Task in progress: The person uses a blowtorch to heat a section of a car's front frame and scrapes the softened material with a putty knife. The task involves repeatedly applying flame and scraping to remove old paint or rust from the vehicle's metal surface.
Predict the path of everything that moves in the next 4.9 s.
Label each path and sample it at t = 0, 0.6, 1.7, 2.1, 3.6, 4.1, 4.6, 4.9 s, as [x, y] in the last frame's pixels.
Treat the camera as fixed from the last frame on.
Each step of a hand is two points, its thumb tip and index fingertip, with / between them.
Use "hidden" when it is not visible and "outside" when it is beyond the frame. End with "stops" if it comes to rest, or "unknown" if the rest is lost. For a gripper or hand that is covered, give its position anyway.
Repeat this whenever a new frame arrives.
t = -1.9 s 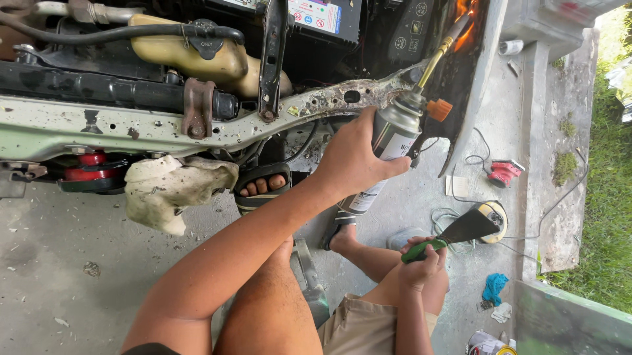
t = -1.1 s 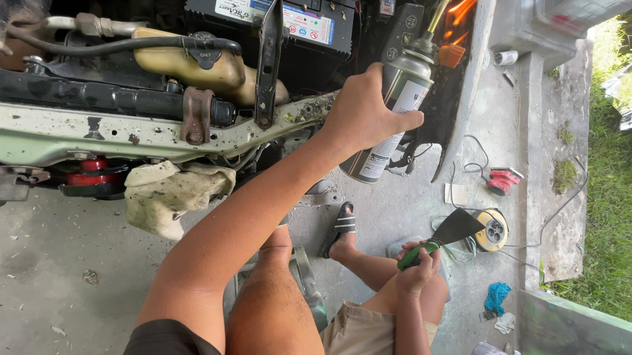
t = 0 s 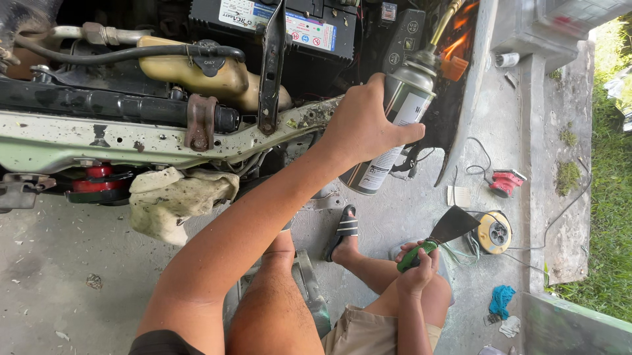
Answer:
butane blowtorch with orange knob: [401, 113] [398, 115] [410, 60] [421, 32] [384, 27] stops
left hand: [423, 130]/[390, 105] [422, 132]/[387, 108] [441, 72]/[407, 57] [454, 33]/outside [412, 19]/[394, 25] unknown

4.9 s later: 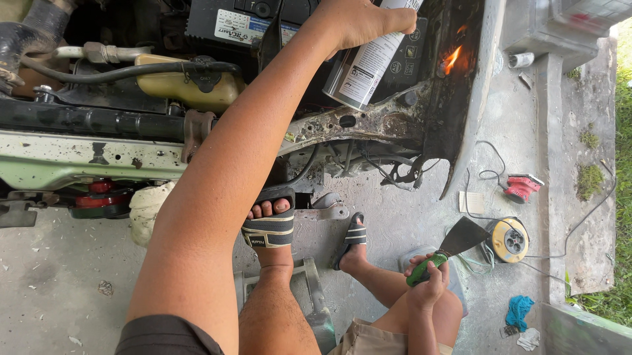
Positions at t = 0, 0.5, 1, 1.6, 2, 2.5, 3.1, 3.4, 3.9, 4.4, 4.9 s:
butane blowtorch with orange knob: [379, 36] [379, 38] [399, 21] [400, 31] [391, 17] [391, 27] [395, 23] [397, 25] [397, 27] [402, 26] [397, 30]
green-handled putty knife: [444, 250] [443, 250] [539, 51] outside outside [564, 2] outside [534, 28] [462, 110] [487, 99] [495, 89]
left hand: [411, 29]/[394, 37] [409, 34]/[393, 25] [425, 31]/[406, 9] [427, 29]/[395, 22] [419, 17]/[391, 6] [414, 26]/[400, 6] [426, 22]/outside [425, 24]/[409, 1] [424, 28]/[402, 26] [428, 29]/[410, 9] [429, 26]/[405, 0]
right hand: [430, 265]/[427, 260] [431, 266]/[428, 260] [529, 81]/[519, 96] [559, 2]/outside [569, 13]/[589, 3] [577, 14]/[600, 2] [566, 13]/[587, 2] [543, 44]/[559, 25] [470, 139]/[467, 118] [498, 137]/[495, 109] [511, 116]/[527, 99]

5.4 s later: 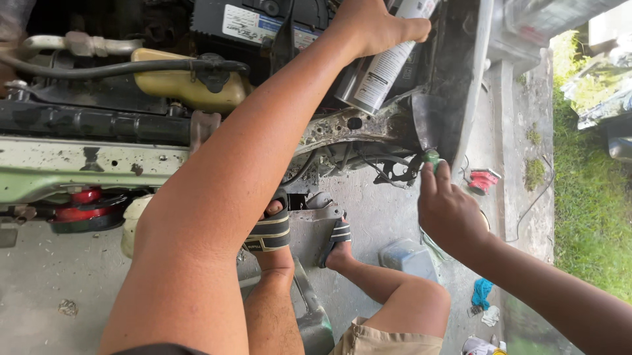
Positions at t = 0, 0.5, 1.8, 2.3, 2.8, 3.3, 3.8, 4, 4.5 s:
butane blowtorch with orange knob: [397, 33] [398, 37] [390, 52] [394, 44] [393, 62] [393, 62] [387, 76] [385, 79] [382, 87]
green-handled putty knife: [431, 148] [432, 149] [520, 85] [517, 88] [515, 88] [516, 89] [510, 93] stops
left hand: [425, 38]/[405, 35] [426, 39]/[403, 39] [416, 54]/[398, 35] [425, 42]/[405, 24] [420, 64]/[399, 60] [419, 63]/[401, 47] [413, 80]/[392, 72] [413, 86]/[392, 78] [408, 95]/[391, 87]
right hand: [431, 193]/[429, 167] [431, 190]/[434, 165] [546, 109]/[549, 91] [542, 111]/[544, 93] [544, 111]/[546, 93] [543, 110]/[547, 92] [537, 114]/[540, 98] stops

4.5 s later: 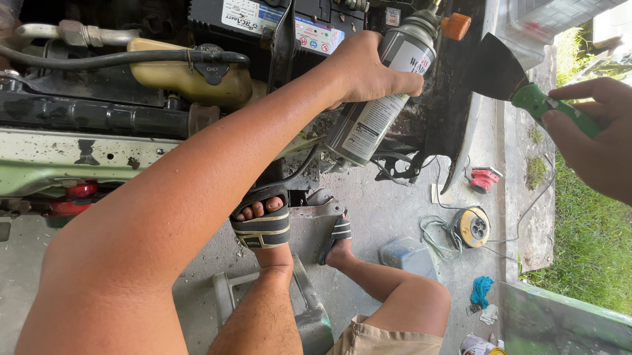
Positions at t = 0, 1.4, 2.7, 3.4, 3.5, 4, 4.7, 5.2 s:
butane blowtorch with orange knob: [391, 81] [376, 104] [384, 62] [376, 67] stops
green-handled putty knife: [521, 93] [518, 92] [514, 94] [510, 92] [512, 81] [469, 45] [465, 29] [469, 27]
left hand: [419, 90]/[400, 82] [402, 113]/[383, 99] [410, 67]/[386, 65] [404, 73]/[380, 64] [404, 74]/[381, 64] [405, 76]/[386, 69] [403, 74]/[381, 64] [400, 73]/[375, 55]
right hand: [551, 113]/[550, 98] [549, 111]/[539, 97] [539, 111]/[531, 102] [537, 109]/[529, 101] [536, 96]/[522, 90] [477, 63]/[485, 51] [470, 42]/[473, 36] [474, 42]/[478, 36]

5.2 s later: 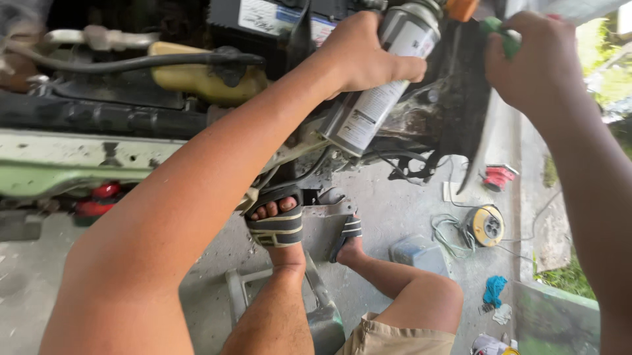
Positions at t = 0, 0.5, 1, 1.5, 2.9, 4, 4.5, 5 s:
butane blowtorch with orange knob: [392, 68] [386, 75] [396, 68] [393, 70] [383, 100] [387, 98] outside outside
green-handled putty knife: [489, 24] [481, 31] [496, 27] [511, 23] [526, 31] [535, 150] [443, 134] [470, 114]
left hand: [418, 74]/[392, 55] [421, 75]/[396, 67] [422, 75]/[398, 62] [421, 76]/[393, 53] [424, 104]/[398, 70] [418, 152]/[398, 71] outside outside
right hand: [494, 39]/[498, 33] [499, 40]/[500, 31] [508, 46]/[507, 31] [528, 38]/[531, 26] [543, 48]/[540, 32] [525, 198]/[534, 186] [426, 156]/[443, 155] [450, 134]/[464, 137]

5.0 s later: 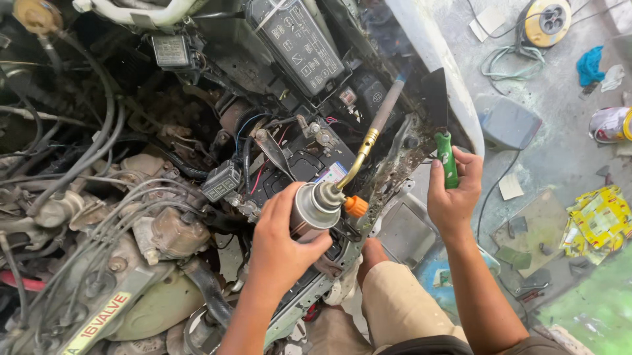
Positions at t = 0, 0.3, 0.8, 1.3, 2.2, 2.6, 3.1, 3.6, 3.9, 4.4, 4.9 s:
butane blowtorch with orange knob: [316, 208] [319, 210] [316, 206] [314, 198] [312, 195] [310, 192] [303, 190] [302, 181] [304, 180] [307, 180] [303, 177]
green-handled putty knife: [441, 132] [430, 125] [428, 116] [431, 112] [430, 110] [429, 124] [421, 107] [417, 96] [419, 103] [419, 104] [411, 78]
left hand: [320, 234]/[305, 187] [330, 234]/[313, 189] [330, 233]/[310, 186] [327, 223]/[311, 175] [321, 218]/[309, 169] [319, 217]/[308, 168] [318, 212]/[298, 173] [321, 198]/[294, 168] stops
right hand: [437, 163]/[448, 157] [429, 156]/[440, 150] [424, 148]/[434, 139] [430, 143]/[442, 133] [429, 142]/[438, 133] [424, 152]/[433, 147] [413, 138]/[423, 135] [411, 129]/[418, 126] [413, 133]/[421, 132] [411, 134]/[419, 132] [412, 117]/[419, 116]

